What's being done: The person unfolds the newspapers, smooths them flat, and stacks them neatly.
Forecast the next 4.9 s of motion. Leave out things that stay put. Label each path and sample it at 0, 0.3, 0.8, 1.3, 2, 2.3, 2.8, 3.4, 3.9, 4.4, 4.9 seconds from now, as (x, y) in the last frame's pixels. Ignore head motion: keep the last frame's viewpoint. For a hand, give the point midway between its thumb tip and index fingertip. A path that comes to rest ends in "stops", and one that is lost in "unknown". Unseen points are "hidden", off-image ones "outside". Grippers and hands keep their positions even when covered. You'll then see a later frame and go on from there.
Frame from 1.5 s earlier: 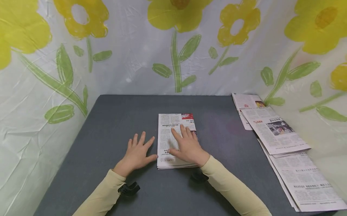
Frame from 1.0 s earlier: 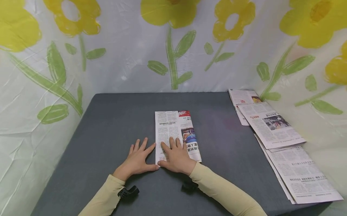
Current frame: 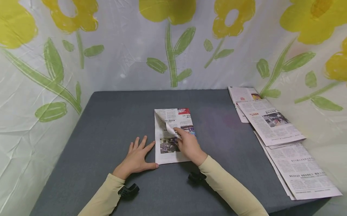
folded newspaper with city skyline photos: (177, 135) (178, 135) (187, 129) (192, 131) (198, 133) (197, 134) (198, 134) (191, 136) (176, 136) stops
left hand: (153, 152) (153, 152) (154, 153) (154, 153) (154, 149) (164, 134) unknown
right hand: (173, 133) (191, 125) (211, 125) unknown

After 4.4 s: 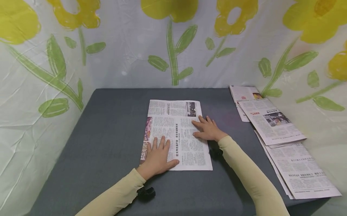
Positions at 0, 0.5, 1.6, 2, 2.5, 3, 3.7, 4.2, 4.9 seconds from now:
folded newspaper with city skyline photos: (176, 133) (176, 133) (176, 129) (176, 129) (176, 129) (175, 129) (152, 129) stops
left hand: (171, 150) (171, 150) (185, 145) (201, 148) (197, 145) (182, 135) (108, 132) (91, 144) (91, 153)
right hand: (190, 127) (189, 126) (202, 147) (202, 147) (205, 144) (202, 147) (207, 146) (207, 147) unknown

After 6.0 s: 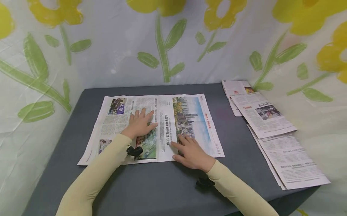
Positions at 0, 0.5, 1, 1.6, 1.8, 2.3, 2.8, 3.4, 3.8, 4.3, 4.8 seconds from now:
folded newspaper with city skyline photos: (157, 126) (155, 127) (151, 130) (157, 140) (158, 140) (159, 136) stops
right hand: (169, 149) (161, 157) (166, 156) (183, 134) (183, 130) (182, 126) stops

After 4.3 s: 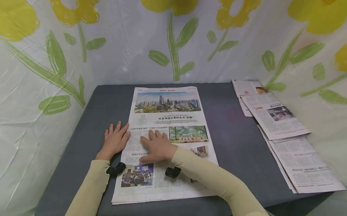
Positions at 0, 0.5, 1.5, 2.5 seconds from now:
right hand: (139, 147) (132, 156) (146, 144) unknown

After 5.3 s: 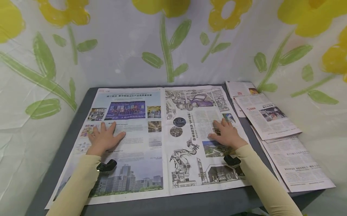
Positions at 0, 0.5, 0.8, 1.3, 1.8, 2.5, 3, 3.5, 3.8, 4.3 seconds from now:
folded newspaper with orange logo and photo: (267, 115) (267, 115) (267, 115) (267, 115) (267, 115) (264, 114) (259, 112) (256, 112) (260, 103) (228, 85)
right hand: (209, 127) (210, 130) (210, 130) (229, 121) (294, 123) (293, 129) (283, 126) (271, 123) (276, 111) (246, 96)

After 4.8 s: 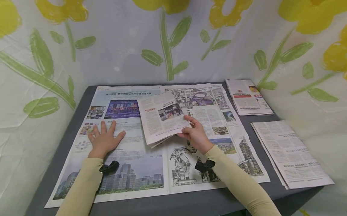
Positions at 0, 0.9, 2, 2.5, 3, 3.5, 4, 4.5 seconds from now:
folded newspaper with orange logo and photo: (164, 117) (156, 126) (156, 123) (157, 123) (157, 123) (157, 125) (167, 121) (178, 123)
left hand: (117, 127) (117, 126) (134, 139) (135, 145) unknown
right hand: (180, 123) (175, 138) (146, 134) (139, 141) (142, 138) (159, 122) (190, 120) (204, 124)

